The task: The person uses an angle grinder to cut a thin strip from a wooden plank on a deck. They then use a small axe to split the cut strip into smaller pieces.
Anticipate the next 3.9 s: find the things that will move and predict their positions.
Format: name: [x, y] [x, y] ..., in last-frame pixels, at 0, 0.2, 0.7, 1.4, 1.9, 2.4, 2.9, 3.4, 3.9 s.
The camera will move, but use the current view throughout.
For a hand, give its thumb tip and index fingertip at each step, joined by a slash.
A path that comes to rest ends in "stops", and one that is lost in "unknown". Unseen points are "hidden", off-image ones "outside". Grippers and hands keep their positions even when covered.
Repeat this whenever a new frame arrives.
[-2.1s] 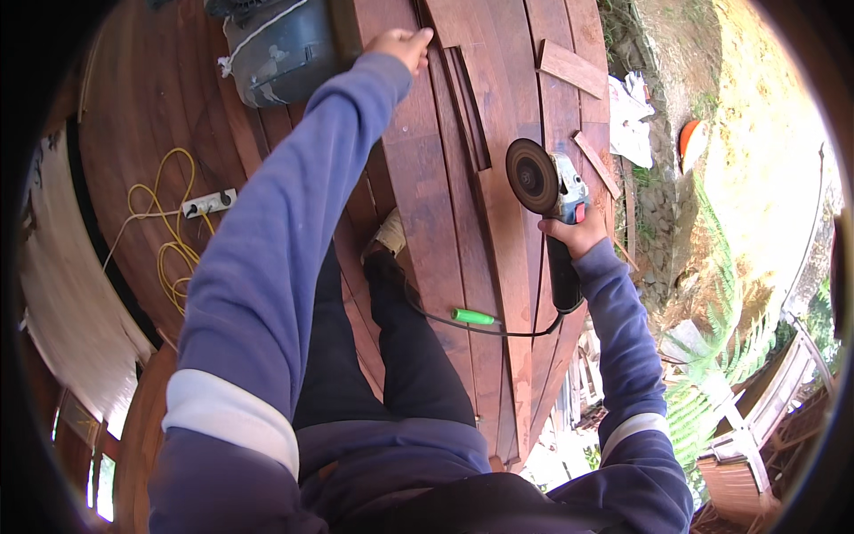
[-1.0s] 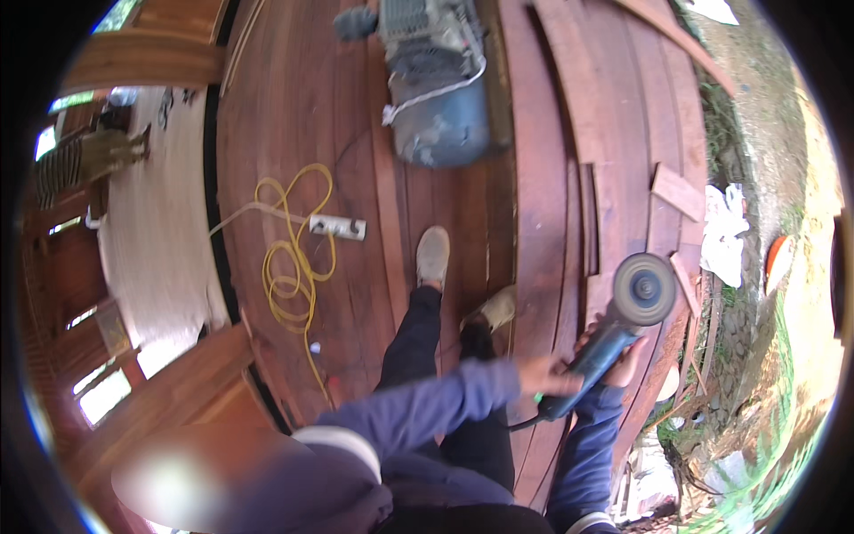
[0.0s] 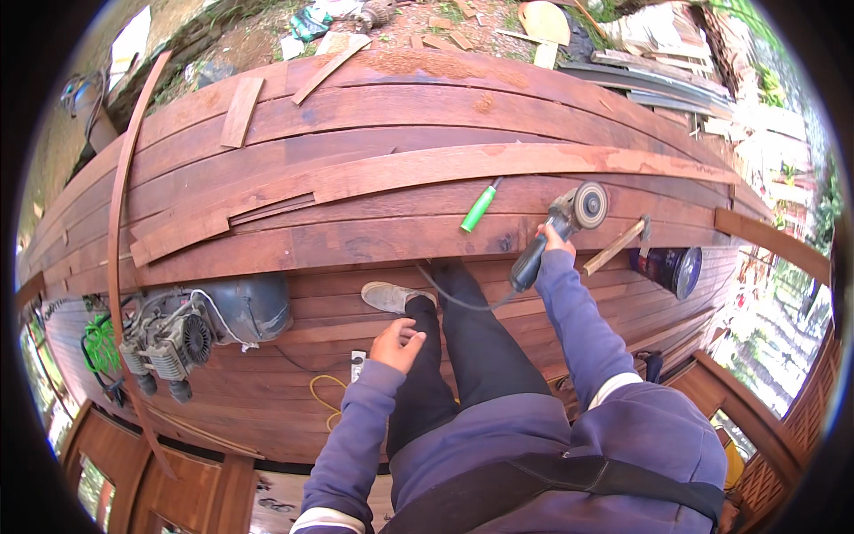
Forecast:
angle grinder: [556, 230] [562, 225] [563, 223] [566, 225] [526, 191] [489, 236] [416, 203] [355, 202] [328, 224]
left hand: [422, 335]/[413, 322] [412, 337]/[403, 326] [437, 297]/[429, 289] [517, 287]/[490, 249] [386, 362]/[384, 358] [370, 349]/[368, 348] [360, 369]/[353, 357] [340, 340]/[333, 332] [387, 267]/[388, 251]
right hand: [542, 225]/[542, 231] [550, 212]/[549, 221] [551, 209]/[557, 226] [552, 226]/[551, 221] [520, 199]/[502, 192] [483, 262]/[468, 227] [427, 234]/[419, 215] [370, 242]/[357, 208] [321, 178]/[315, 233]

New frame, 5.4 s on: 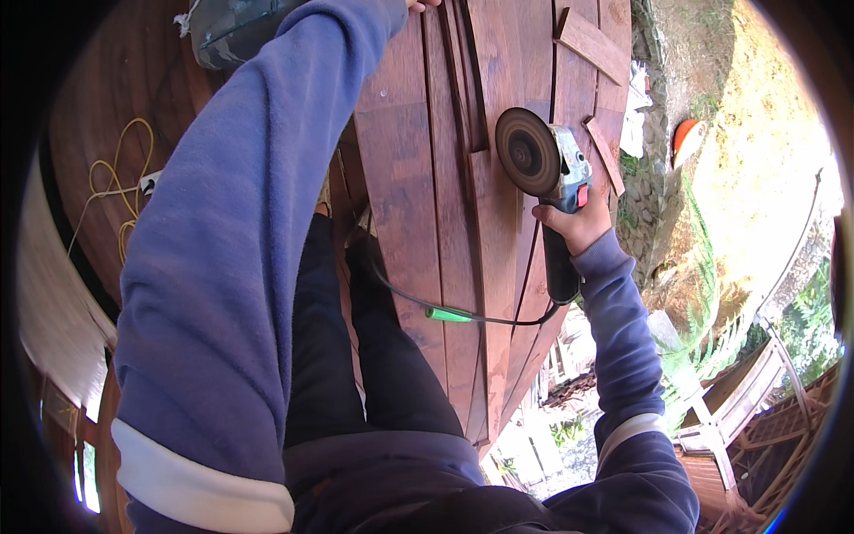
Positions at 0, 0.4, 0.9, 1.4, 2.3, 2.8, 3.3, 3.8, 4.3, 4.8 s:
angle grinder: [560, 190] [556, 188] [557, 187] [557, 186] [555, 179] [559, 171] [557, 173] [559, 161] [559, 161] [558, 149]
right hand: [536, 212]/[546, 192] [534, 209]/[544, 193] [534, 211]/[547, 191] [534, 210]/[545, 190] [532, 196]/[546, 182] [534, 195]/[548, 177] [534, 191]/[548, 179] [535, 179]/[548, 167] [534, 179]/[549, 167] [534, 167]/[552, 149]

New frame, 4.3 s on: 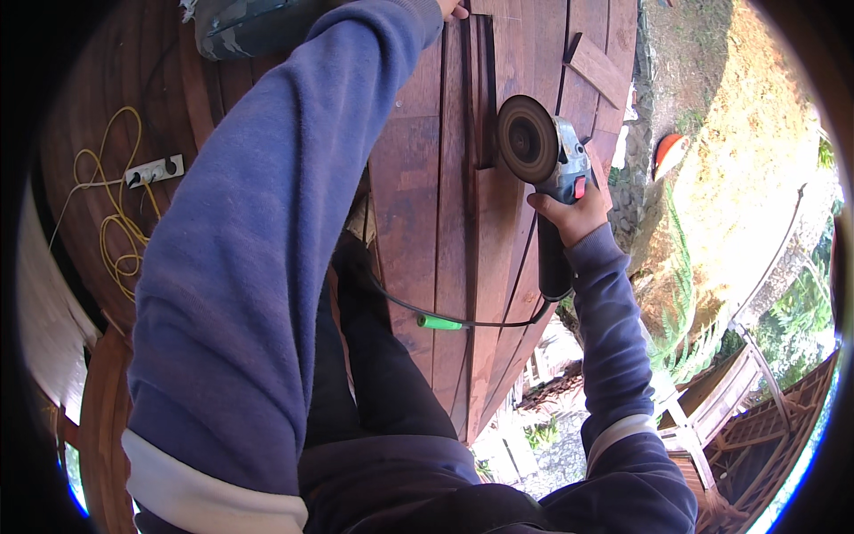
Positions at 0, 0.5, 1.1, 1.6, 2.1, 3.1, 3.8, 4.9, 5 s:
angle grinder: [558, 180] [559, 169] [560, 158] [560, 151] [560, 145] [562, 134] [563, 126] [565, 115] [566, 113]
right hand: [533, 196]/[547, 184] [535, 186]/[552, 169] [534, 176]/[548, 155] [535, 167]/[549, 151] [539, 164]/[552, 149] [538, 153]/[550, 139] [541, 146]/[550, 133] [541, 133]/[553, 120] [542, 133]/[553, 119]

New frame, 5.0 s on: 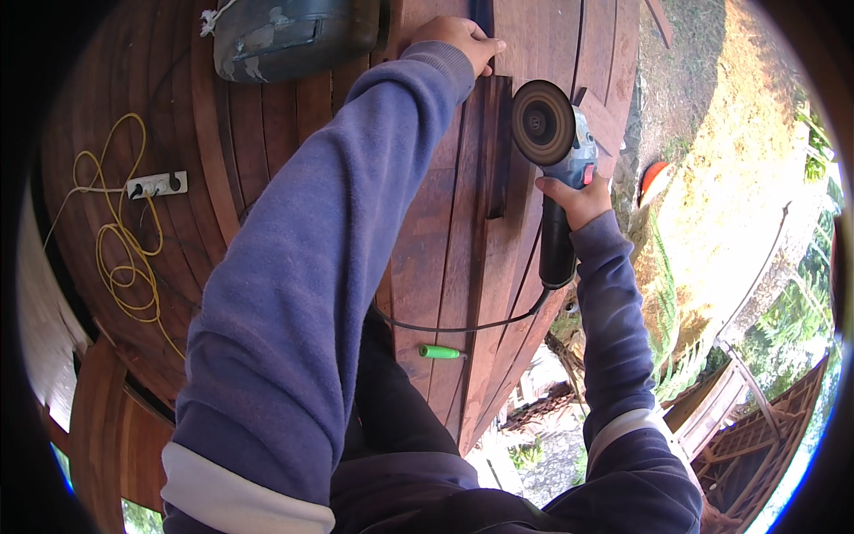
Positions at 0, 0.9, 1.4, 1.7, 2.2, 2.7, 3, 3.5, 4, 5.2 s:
angle grinder: [566, 164] [565, 163] [566, 156] [566, 154] [566, 150] [567, 149] [566, 175] [564, 187] [563, 182] [563, 198]
right hand: [543, 183]/[553, 168] [544, 179]/[554, 166] [544, 173]/[555, 157] [545, 170]/[556, 152] [542, 164]/[557, 153] [545, 166]/[555, 146] [544, 192]/[555, 178] [540, 200]/[551, 187] [541, 199]/[551, 183] [541, 215]/[553, 194]

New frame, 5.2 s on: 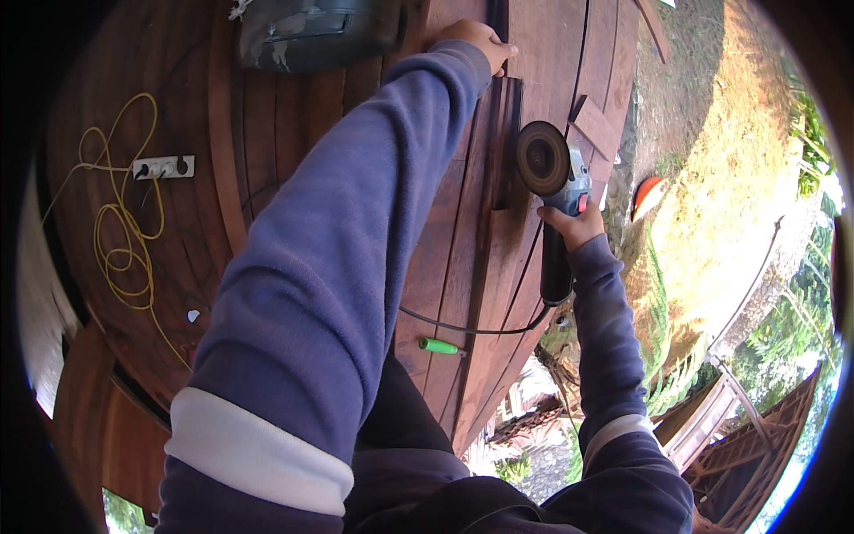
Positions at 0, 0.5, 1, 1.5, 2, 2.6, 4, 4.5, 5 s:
angle grinder: [563, 196] [562, 209] [561, 202] [559, 215] [559, 210] [558, 219] [553, 229] stops
right hand: [543, 211]/[554, 193] [543, 223]/[553, 205] [543, 217]/[553, 199] [538, 229]/[551, 208] [539, 225]/[552, 204] [536, 231]/[545, 211] [534, 241]/[545, 227] stops

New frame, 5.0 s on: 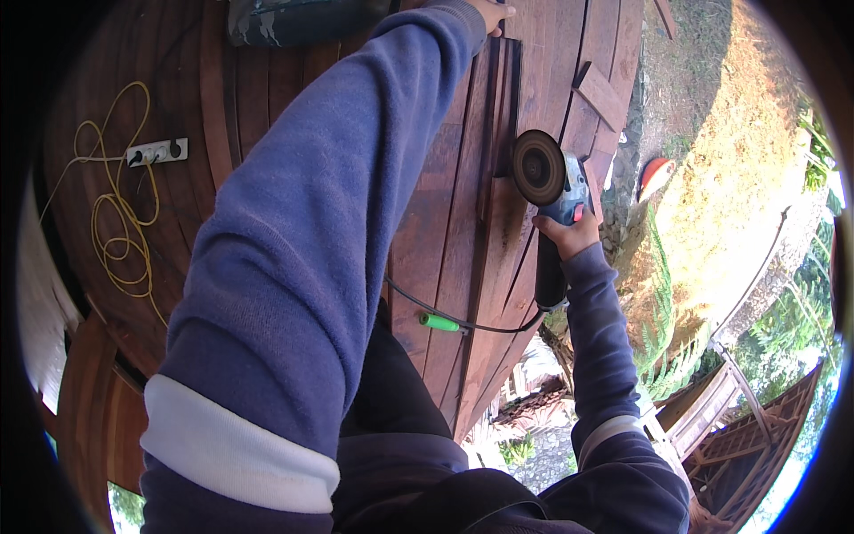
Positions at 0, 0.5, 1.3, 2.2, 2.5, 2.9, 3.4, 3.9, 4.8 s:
angle grinder: [559, 204] [558, 205] [563, 178] [570, 149] [572, 135] [574, 122] [572, 119] [571, 120] [532, 348]
long notched wooden plank: [508, 215] [508, 216] [509, 213] [512, 209] [512, 210] [513, 208] [513, 209] [513, 209] [510, 234]
left hand: [510, 11]/[492, 20] [510, 10]/[492, 19] [512, 11]/[493, 19] [515, 14]/[496, 21] [515, 15]/[495, 21] [514, 16]/[498, 25] [512, 15]/[496, 23] [510, 16]/[494, 23] [477, 215]/[510, 193]
right hand: [537, 219]/[549, 205] [537, 219]/[547, 206] [542, 192]/[552, 172] [548, 160]/[560, 153] [551, 149]/[561, 138] [551, 135]/[562, 119] [547, 129]/[563, 122] [548, 129]/[566, 119] [522, 349]/[524, 343]

